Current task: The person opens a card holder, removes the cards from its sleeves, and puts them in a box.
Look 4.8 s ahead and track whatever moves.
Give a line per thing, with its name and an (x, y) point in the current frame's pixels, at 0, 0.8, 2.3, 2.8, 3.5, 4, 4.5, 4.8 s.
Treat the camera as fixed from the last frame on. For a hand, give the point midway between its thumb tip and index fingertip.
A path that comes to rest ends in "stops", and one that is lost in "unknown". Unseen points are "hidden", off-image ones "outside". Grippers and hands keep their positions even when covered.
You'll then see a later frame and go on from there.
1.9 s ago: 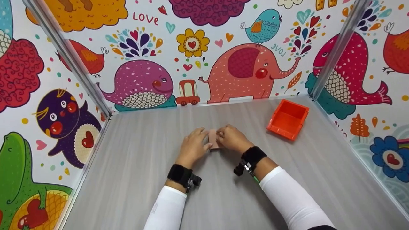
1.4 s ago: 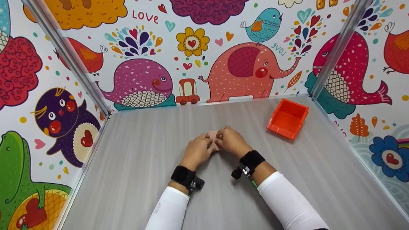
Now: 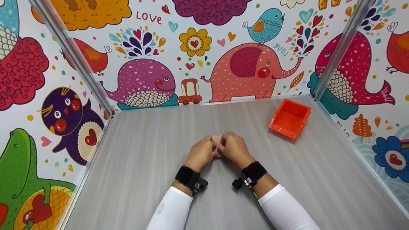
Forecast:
pink card holder: (217, 145) (220, 145) (221, 145) (220, 145) (222, 147) stops
left hand: (215, 155) (215, 157) (220, 145) (220, 144) (211, 145) (210, 151) (213, 151) (212, 155)
right hand: (222, 148) (224, 146) (224, 142) (224, 142) (235, 143) (237, 149) (228, 143) (226, 148)

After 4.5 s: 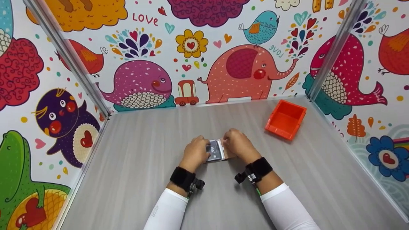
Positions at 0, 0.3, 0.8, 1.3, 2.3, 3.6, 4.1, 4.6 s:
black card: (214, 150) (214, 151) (215, 150) (215, 149) (216, 148) (229, 139) (245, 127) (271, 118)
right hand: (225, 144) (223, 149) (223, 148) (221, 146) (219, 147) (231, 139) (247, 127) (272, 120)

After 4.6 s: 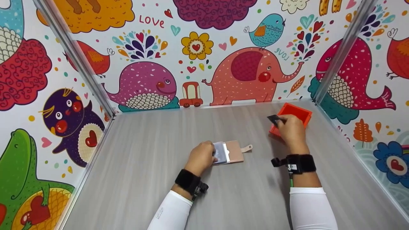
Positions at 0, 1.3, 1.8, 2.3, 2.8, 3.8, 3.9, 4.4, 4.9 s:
black card: (275, 121) (281, 130) (281, 129) (284, 130) (287, 131) stops
right hand: (277, 123) (284, 135) (283, 137) (268, 127) (239, 144) (234, 154) (233, 154) (233, 154) (232, 151)

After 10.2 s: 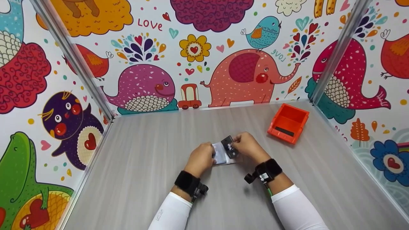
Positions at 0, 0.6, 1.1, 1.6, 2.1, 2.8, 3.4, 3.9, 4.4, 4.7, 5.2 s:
black card: (230, 147) (242, 134) (255, 127) (272, 124) (280, 124) (280, 128) (279, 129) (278, 129) (282, 130) stops
right hand: (232, 148) (245, 137) (258, 129) (275, 126) (283, 128) (285, 131) (282, 135) (280, 137) (275, 133) (257, 131) (236, 145)

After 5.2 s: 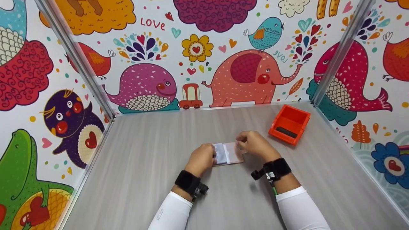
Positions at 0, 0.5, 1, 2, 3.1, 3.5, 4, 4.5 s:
right hand: (237, 146) (232, 153) (232, 153) (223, 157) (230, 150) (235, 150) (237, 153) (238, 155)

